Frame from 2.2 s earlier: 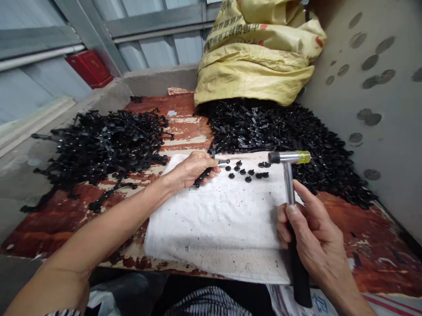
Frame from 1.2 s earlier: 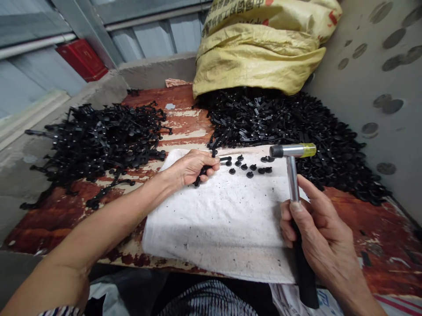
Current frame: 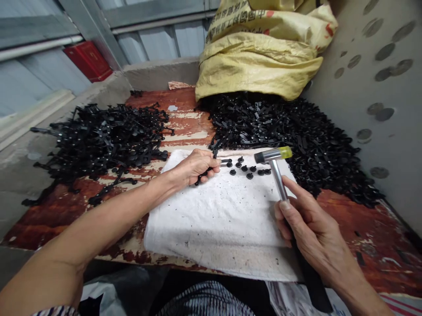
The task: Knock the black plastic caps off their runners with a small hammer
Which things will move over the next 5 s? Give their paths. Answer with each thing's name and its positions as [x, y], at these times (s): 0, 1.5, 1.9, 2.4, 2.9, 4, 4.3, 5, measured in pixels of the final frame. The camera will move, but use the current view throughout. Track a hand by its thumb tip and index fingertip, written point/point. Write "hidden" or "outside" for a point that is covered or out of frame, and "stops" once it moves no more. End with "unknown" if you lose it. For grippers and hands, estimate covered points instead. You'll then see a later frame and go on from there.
small hammer with yellow and black tips: [287, 207] [259, 200] [266, 201] [270, 204] [266, 197] [298, 215] stops
black plastic runner: [210, 169] [224, 177] [227, 198] [231, 205] [230, 218] [221, 183] stops
left hand: [219, 164]/[217, 163] [226, 158]/[227, 160] [215, 205]/[210, 208] [229, 201]/[226, 208] [247, 215]/[236, 220] [231, 172]/[226, 183] stops
right hand: [282, 201]/[278, 174] [237, 189]/[245, 195] [247, 200]/[253, 207] [249, 190]/[249, 195] [243, 188]/[249, 191] [279, 202]/[284, 200] stops

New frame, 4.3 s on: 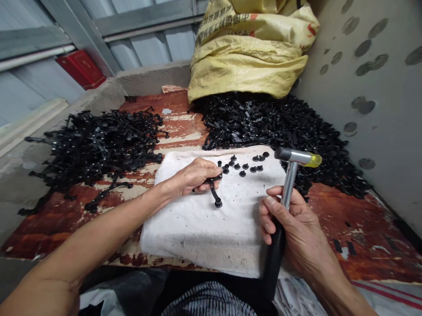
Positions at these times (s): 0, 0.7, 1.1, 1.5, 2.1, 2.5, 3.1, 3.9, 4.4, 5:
small hammer with yellow and black tips: [284, 208] [284, 207] [284, 206] [272, 210] [274, 188] [263, 192] [262, 187] [270, 196] [279, 205] [282, 202]
black plastic runner: [213, 182] [213, 182] [212, 182] [212, 181] [212, 182] [210, 182] [221, 201] [236, 189] [220, 172] [223, 167]
left hand: [226, 171]/[217, 182] [225, 171]/[218, 180] [223, 171]/[218, 181] [221, 171]/[217, 181] [221, 171]/[217, 181] [220, 172]/[215, 182] [234, 194]/[223, 208] [241, 182]/[241, 186] [229, 166]/[223, 166] [232, 163]/[229, 164]
right hand: [266, 197]/[271, 194] [266, 197]/[270, 195] [265, 197]/[270, 194] [258, 195]/[251, 192] [263, 189]/[251, 151] [259, 192]/[243, 162] [240, 181]/[247, 182] [251, 177]/[257, 187] [265, 184]/[264, 194] [268, 186]/[270, 194]

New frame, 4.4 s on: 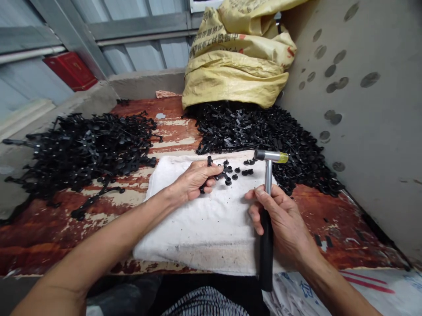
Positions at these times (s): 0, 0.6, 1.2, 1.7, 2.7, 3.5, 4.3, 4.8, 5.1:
small hammer with yellow and black tips: [267, 204] [270, 201] [270, 200] [271, 197] [268, 189] [285, 201] [286, 199] [286, 200] [293, 202]
black plastic runner: hidden hidden hidden hidden hidden hidden [200, 145] [197, 145] [245, 180]
left hand: [223, 169]/[217, 169] [225, 166]/[222, 167] [225, 165]/[223, 167] [225, 165]/[222, 162] [225, 167]/[222, 165] [118, 105]/[105, 96] [203, 144]/[201, 138] [205, 143]/[205, 132] [249, 192]/[247, 179]
right hand: [255, 185]/[254, 195] [258, 187]/[259, 194] [259, 187]/[260, 194] [263, 183]/[255, 186] [268, 193]/[251, 167] [279, 191]/[277, 184] [277, 198]/[276, 189] [278, 195]/[277, 188] [289, 194]/[282, 194]

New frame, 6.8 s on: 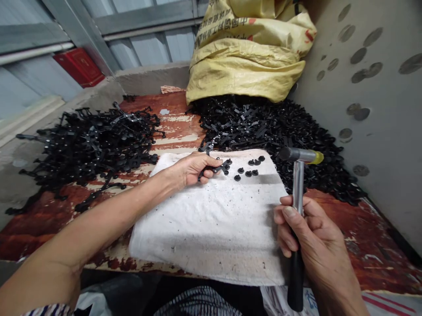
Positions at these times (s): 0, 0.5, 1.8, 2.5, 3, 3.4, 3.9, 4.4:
small hammer with yellow and black tips: [297, 213] [298, 212] [298, 213] [298, 213] [289, 214] [271, 187] [264, 186] [283, 208]
right hand: [284, 204]/[283, 203] [283, 204]/[283, 203] [284, 205]/[282, 203] [284, 205]/[283, 203] [281, 203]/[273, 200] [266, 190]/[253, 156] [261, 194]/[243, 165] [279, 195]/[278, 171]

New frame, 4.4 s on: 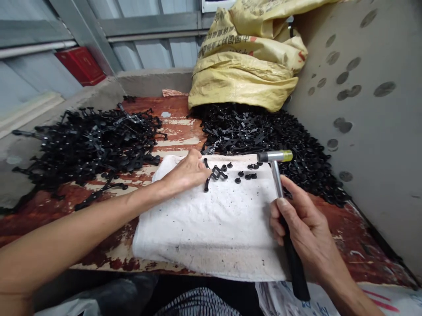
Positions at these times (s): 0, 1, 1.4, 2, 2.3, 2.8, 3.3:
right hand: [279, 195]/[278, 174] [285, 199]/[284, 181] [285, 199]/[284, 180] [286, 200]/[285, 180] [287, 200]/[285, 180] [285, 200]/[284, 180] [275, 199]/[270, 178]

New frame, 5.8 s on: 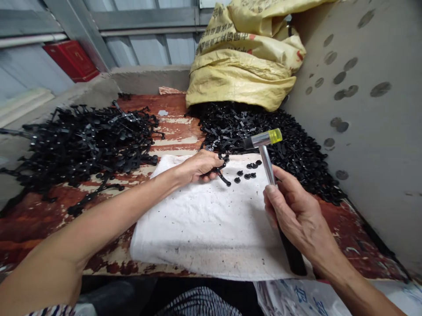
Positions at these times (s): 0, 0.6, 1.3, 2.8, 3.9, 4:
small hammer with yellow and black tips: [274, 188] [280, 206] [283, 206] [284, 200] [289, 216] [293, 214]
black plastic runner: [219, 170] [215, 186] [225, 181] [231, 187] [227, 196] [230, 195]
left hand: [223, 164]/[221, 168] [211, 187]/[215, 187] [234, 177]/[229, 184] [235, 179]/[231, 186] [228, 196]/[237, 193] [228, 198]/[226, 202]
right hand: [267, 187]/[262, 167] [274, 197]/[267, 186] [278, 197]/[271, 186] [281, 205]/[271, 175] [287, 213]/[282, 186] [291, 209]/[285, 186]

